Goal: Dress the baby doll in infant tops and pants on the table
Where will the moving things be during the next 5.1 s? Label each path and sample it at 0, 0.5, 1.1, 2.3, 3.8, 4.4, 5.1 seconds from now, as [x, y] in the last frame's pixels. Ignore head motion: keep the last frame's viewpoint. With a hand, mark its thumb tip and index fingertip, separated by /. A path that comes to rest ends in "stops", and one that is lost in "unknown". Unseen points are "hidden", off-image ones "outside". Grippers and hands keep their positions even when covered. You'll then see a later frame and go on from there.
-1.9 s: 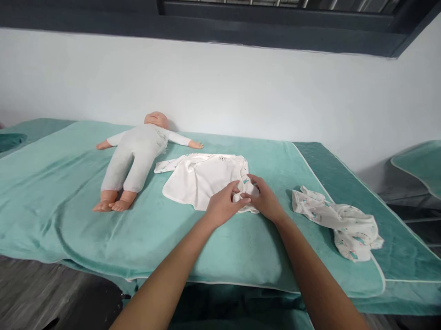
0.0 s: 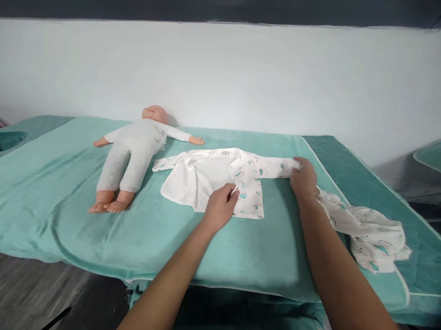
left hand: [237, 191]/[235, 196] [239, 192]/[241, 193] [264, 210]/[268, 202] [293, 233]/[293, 235] [174, 193]/[166, 186] [175, 202]/[184, 191] [193, 187]/[187, 176]
right hand: [295, 168]/[294, 157] [261, 172]/[260, 166] [243, 182]/[244, 172] [272, 168]/[270, 164] [242, 202]/[246, 183] [199, 150]/[197, 153] [206, 158]/[200, 152]

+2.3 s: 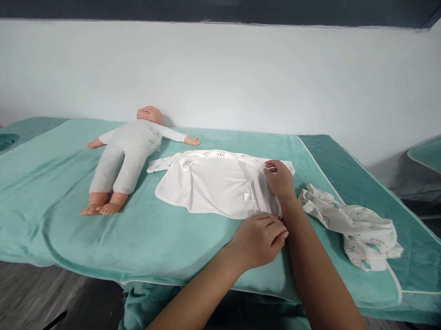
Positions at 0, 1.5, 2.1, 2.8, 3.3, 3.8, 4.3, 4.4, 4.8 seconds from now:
white printed infant top: [218, 183] [214, 183] [209, 182] [215, 185] [221, 186] stops
left hand: [286, 233]/[287, 235] [168, 194]/[160, 187] [170, 203]/[179, 192] [187, 188]/[182, 177] [208, 201]/[211, 192] [179, 202]/[184, 190] [174, 202]/[179, 190] [177, 201]/[182, 194] [183, 204]/[193, 190]
right hand: [267, 168]/[265, 163] [237, 202]/[241, 183] [194, 150]/[192, 153] [201, 159]/[195, 152] [214, 158]/[209, 158] [213, 152]/[210, 152] [206, 161]/[200, 156] [207, 158]/[201, 157] [209, 155]/[203, 154]

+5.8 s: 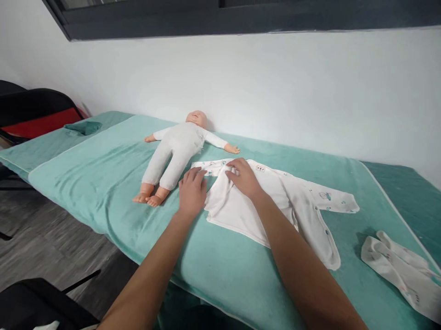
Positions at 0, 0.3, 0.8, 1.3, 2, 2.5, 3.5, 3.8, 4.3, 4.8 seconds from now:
baby doll with white cloth body: [182, 141] [182, 141] [182, 141] [182, 141] [182, 141] [182, 141] [195, 142] [243, 166] [260, 189] [267, 191]
white printed infant top: [249, 205] [249, 207] [247, 206] [248, 205] [243, 204] [242, 202] [287, 220] stops
left hand: [204, 179]/[207, 171] [199, 171]/[210, 167] [207, 172]/[211, 171] [215, 198]/[212, 189] [208, 204]/[216, 202] [191, 196]/[199, 193] [177, 139]/[191, 146] [226, 168]/[235, 165] [243, 188]/[246, 185] unknown
right hand: [228, 171]/[226, 166] [221, 174]/[220, 166] [219, 174]/[224, 164] [229, 165]/[231, 157] [243, 166]/[254, 160] [262, 170]/[269, 165] [202, 116]/[215, 119] [249, 129]/[263, 129] [270, 152]/[278, 144] [222, 165]/[226, 161]

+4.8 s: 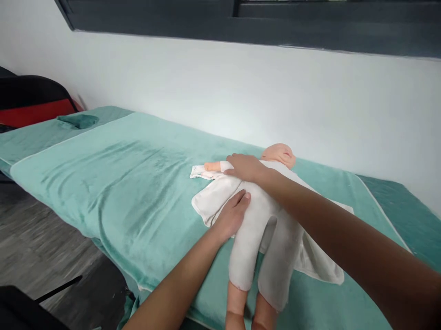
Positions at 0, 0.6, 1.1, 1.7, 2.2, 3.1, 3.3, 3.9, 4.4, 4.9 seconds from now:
baby doll with white cloth body: [270, 200] [279, 207] [276, 206] [276, 199] [276, 197] [272, 200] [269, 198] [260, 198] [253, 194] [253, 196]
white printed infant top: [224, 197] [235, 206] [235, 207] [235, 205] [236, 201] [256, 212] [261, 197] [244, 190] [238, 188] [239, 189]
right hand: [226, 170]/[230, 166] [231, 170]/[241, 172] [232, 172]/[241, 174] [319, 183]/[315, 192] [309, 189]/[308, 183] [293, 193]/[293, 177] [294, 192]/[293, 179] [291, 193]/[290, 181] [278, 199]/[285, 181] [283, 199]/[283, 183]

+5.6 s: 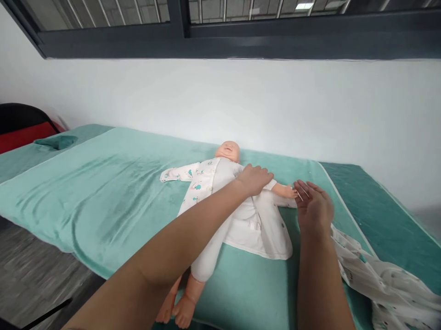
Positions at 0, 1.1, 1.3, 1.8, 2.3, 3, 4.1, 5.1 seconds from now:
baby doll with white cloth body: [214, 186] [214, 188] [214, 187] [217, 193] [215, 195] [213, 197] [220, 186] [221, 189]
white printed infant top: [251, 222] [261, 215] [249, 215] [236, 188] [228, 191] [222, 194] [222, 182] [226, 184]
left hand: [259, 181]/[266, 179] [253, 180]/[256, 172] [263, 183]/[265, 182] [223, 160]/[222, 162] [234, 168]/[227, 171] [222, 165]/[222, 160] [203, 177]/[208, 172] [174, 176]/[176, 171]
right hand: [302, 184]/[305, 184] [284, 181]/[279, 186] [261, 192]/[260, 181] [220, 218]/[221, 208] [215, 223]/[205, 213] [232, 234]/[233, 235] [243, 176]/[241, 174] [278, 188]/[292, 178]

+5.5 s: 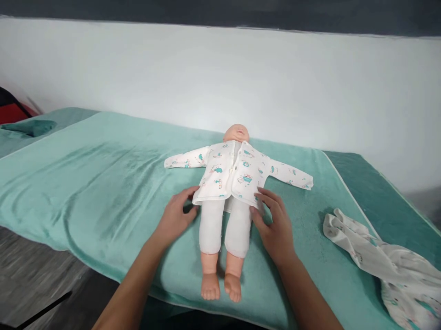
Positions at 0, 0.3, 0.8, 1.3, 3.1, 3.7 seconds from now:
white printed infant top: [233, 173] [234, 174] [229, 173] [228, 170] [227, 180] [227, 180]
white printed infant pants: [385, 261] [385, 261] [385, 261] [385, 261] [319, 313] hidden
left hand: [197, 204]/[200, 188] [198, 201]/[200, 187] [196, 198]/[201, 191] [211, 198]/[222, 187] [238, 298]/[242, 258] unknown
right hand: [254, 209]/[254, 197] [266, 211]/[260, 207] [246, 200]/[244, 183] [237, 200]/[229, 182] [376, 320]/[351, 318] unknown

